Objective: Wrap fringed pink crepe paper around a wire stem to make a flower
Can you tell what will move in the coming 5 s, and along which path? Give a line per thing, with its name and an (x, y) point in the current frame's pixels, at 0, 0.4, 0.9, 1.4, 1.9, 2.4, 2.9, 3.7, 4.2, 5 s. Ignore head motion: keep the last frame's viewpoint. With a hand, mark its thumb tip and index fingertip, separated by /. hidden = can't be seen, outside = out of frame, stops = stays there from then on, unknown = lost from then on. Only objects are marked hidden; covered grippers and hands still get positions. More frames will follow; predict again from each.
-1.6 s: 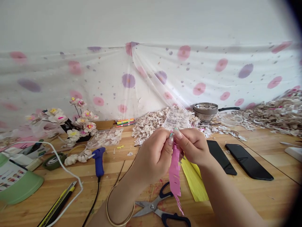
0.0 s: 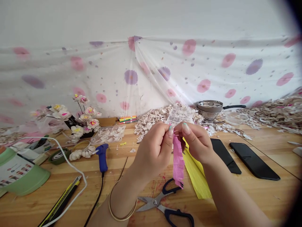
fringed pink crepe paper strip: (178, 160) (178, 161) (185, 168) (173, 145) (173, 156) (168, 161) (166, 161) (169, 157) (170, 156) (173, 149)
left hand: (172, 131)/(172, 142) (173, 130)/(171, 142) (176, 131)/(175, 140) (175, 128)/(172, 138) (176, 131)/(171, 141) (173, 128)/(170, 141) (171, 125)/(170, 134) (173, 126)/(168, 138) (175, 127)/(169, 139) (170, 131)/(171, 137)
right hand: (179, 128)/(180, 145) (174, 131)/(182, 147) (177, 127)/(183, 143) (169, 141)/(174, 134) (170, 142)/(175, 140) (172, 141)/(175, 139) (166, 136)/(168, 131) (167, 138)/(169, 134) (170, 134)/(169, 135) (169, 125)/(178, 138)

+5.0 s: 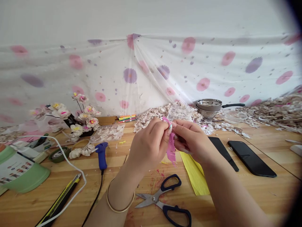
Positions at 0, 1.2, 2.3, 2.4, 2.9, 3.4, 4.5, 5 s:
fringed pink crepe paper strip: (171, 146) (158, 159) (171, 139) (173, 141) (171, 149) (173, 144) (169, 138) (168, 135)
left hand: (169, 129)/(169, 134) (168, 132)/(164, 142) (164, 122)/(166, 130) (165, 121)/(167, 128) (167, 121)/(168, 128) (175, 123)/(170, 134) (162, 123)/(163, 129) (162, 124)/(164, 130)
right hand: (167, 123)/(176, 136) (166, 137)/(166, 138) (176, 116)/(176, 125) (175, 119)/(173, 122) (164, 127)/(162, 120) (168, 123)/(161, 131) (166, 128)/(161, 127) (173, 126)/(166, 124)

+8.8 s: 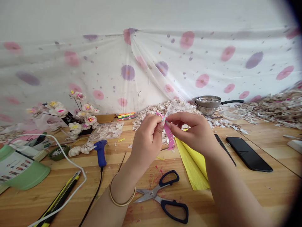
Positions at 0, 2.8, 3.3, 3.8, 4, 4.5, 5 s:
fringed pink crepe paper strip: (169, 133) (163, 127) (165, 126) (159, 121) (157, 122) (151, 118) (153, 120)
left hand: (163, 122)/(165, 128) (163, 118)/(164, 124) (159, 117)/(160, 123) (153, 112)/(153, 119) (150, 112)/(149, 118) (144, 109)/(143, 113) (147, 110)/(145, 114)

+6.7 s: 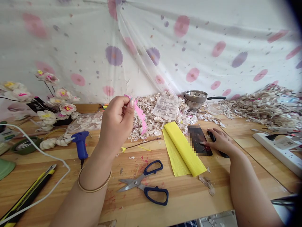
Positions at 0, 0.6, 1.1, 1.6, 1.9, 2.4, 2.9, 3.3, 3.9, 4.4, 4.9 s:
fringed pink crepe paper strip: (140, 113) (141, 113) (141, 114) (140, 114) (151, 119) (157, 150) (152, 169) (150, 167) (148, 174) (149, 174) (152, 176)
left hand: (134, 103)/(132, 108) (134, 103)/(133, 108) (134, 103)/(133, 109) (135, 104)/(134, 109) (149, 111)/(147, 117) (157, 129)/(152, 138) (150, 149)/(148, 155) (148, 149)/(146, 156) (151, 152)/(149, 158) stops

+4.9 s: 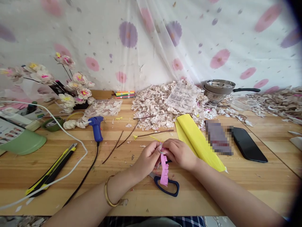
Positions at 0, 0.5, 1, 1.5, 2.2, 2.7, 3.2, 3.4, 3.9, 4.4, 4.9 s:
left hand: (166, 145)/(163, 152) (167, 145)/(163, 155) (168, 148)/(165, 156) (163, 148)/(163, 154) (163, 149)/(164, 155) (162, 149)/(162, 153) (163, 151)/(165, 156) (163, 150)/(164, 153) (163, 150)/(164, 156) (161, 148)/(162, 152) (160, 145)/(161, 149)
right hand: (162, 151)/(162, 151) (164, 151)/(163, 152) (164, 150)/(169, 157) (164, 148)/(164, 154) (163, 147)/(169, 157) (164, 149)/(163, 153) (163, 148)/(171, 158) (166, 148)/(169, 157) (164, 149)/(170, 158) (167, 146)/(166, 157) (161, 154)/(162, 152)

